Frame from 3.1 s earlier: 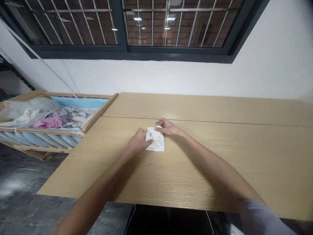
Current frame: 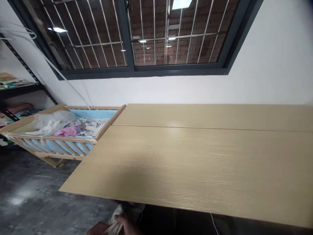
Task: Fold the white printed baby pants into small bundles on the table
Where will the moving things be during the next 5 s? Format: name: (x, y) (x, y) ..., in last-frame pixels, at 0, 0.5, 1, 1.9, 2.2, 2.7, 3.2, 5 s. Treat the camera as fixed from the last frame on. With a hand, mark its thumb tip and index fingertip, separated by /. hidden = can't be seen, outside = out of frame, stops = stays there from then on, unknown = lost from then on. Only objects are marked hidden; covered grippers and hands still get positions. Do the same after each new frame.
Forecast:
white printed baby pants: hidden (88, 233) (139, 200) (167, 156) (167, 158) (159, 157) (153, 164) (157, 167)

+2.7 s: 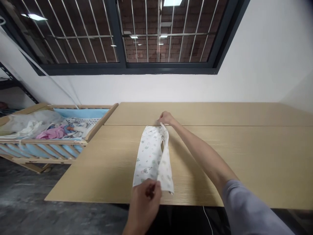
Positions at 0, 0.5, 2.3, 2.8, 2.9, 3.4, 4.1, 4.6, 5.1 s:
white printed baby pants: (155, 157) (148, 164) (153, 167) (152, 146) (152, 145) (151, 141) (152, 145) (155, 149) (155, 142)
left hand: (159, 182)/(160, 194) (132, 192)/(132, 195) (137, 202)/(146, 195) (147, 129)/(146, 130) (147, 130)/(146, 129) (157, 171)/(153, 160) (144, 164)/(149, 159) (145, 162)/(147, 165) (145, 135)/(144, 138)
right hand: (159, 122)/(160, 121) (142, 126)/(145, 123) (170, 201)/(161, 198) (158, 130)/(156, 130) (158, 131)/(155, 131) (146, 158)/(138, 151) (156, 149)/(152, 142) (167, 160)/(164, 160) (161, 134)/(162, 133)

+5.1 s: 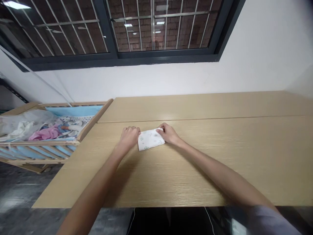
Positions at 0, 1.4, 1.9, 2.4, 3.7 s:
white printed baby pants: (151, 139) (151, 139) (154, 137) (155, 144) (155, 143)
left hand: (139, 133)/(139, 136) (147, 147)/(148, 139) (148, 139)/(146, 133) (153, 148)/(150, 144) (149, 150)/(144, 152)
right hand: (157, 130)/(158, 129) (160, 145)/(154, 132) (156, 126)/(159, 118) (154, 131)/(151, 124) (160, 129)/(159, 127)

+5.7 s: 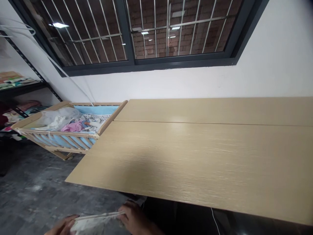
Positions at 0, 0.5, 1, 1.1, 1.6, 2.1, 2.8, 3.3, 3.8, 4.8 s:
white printed baby pants: (95, 224) (88, 218) (144, 168) (154, 159) (164, 156) (164, 156) (162, 155) (151, 157) stops
right hand: (120, 220)/(117, 218) (124, 221)/(114, 221) (183, 146)/(175, 139) (189, 131)/(181, 128) (181, 121)/(179, 121) (180, 125)/(179, 123) (179, 124)/(179, 122) (159, 119)/(159, 115) (146, 123)/(148, 121) (150, 128)/(149, 122)

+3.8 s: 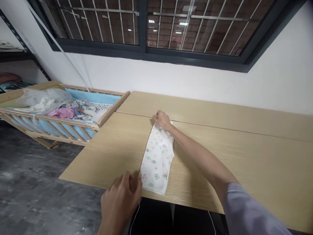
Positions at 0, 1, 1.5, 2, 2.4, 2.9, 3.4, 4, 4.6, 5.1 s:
white printed baby pants: (157, 158) (159, 157) (162, 156) (171, 168) (169, 145) (170, 143) (165, 142) (166, 141) (171, 146) (167, 139)
left hand: (137, 177)/(133, 184) (156, 201)/(157, 185) (156, 204)/(161, 190) (156, 206)/(175, 205) (163, 126)/(164, 125) (167, 140)/(162, 131) (169, 168)/(160, 155) (155, 158)/(158, 156) (160, 159)/(159, 161) (157, 130)/(157, 133)
right hand: (154, 118)/(156, 116) (158, 125)/(156, 117) (162, 173)/(158, 169) (187, 216)/(176, 215) (176, 130)/(173, 131) (169, 127)/(166, 120) (157, 141)/(151, 132) (174, 156)/(169, 146) (185, 157)/(181, 157) (176, 130)/(174, 128)

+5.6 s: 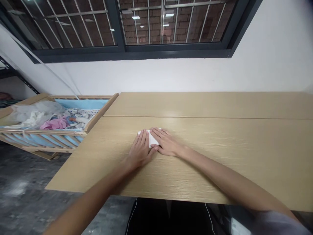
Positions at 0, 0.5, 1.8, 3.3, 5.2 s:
white printed baby pants: (151, 139) (151, 139) (160, 139) (135, 185) (61, 227)
left hand: (156, 148)/(149, 133) (151, 148)/(148, 138) (157, 147)/(154, 144) (142, 167)/(134, 171) unknown
right hand: (152, 146)/(149, 132) (158, 146)/(154, 130) (156, 129)/(155, 124) (148, 176)/(153, 169) (103, 227)/(101, 212)

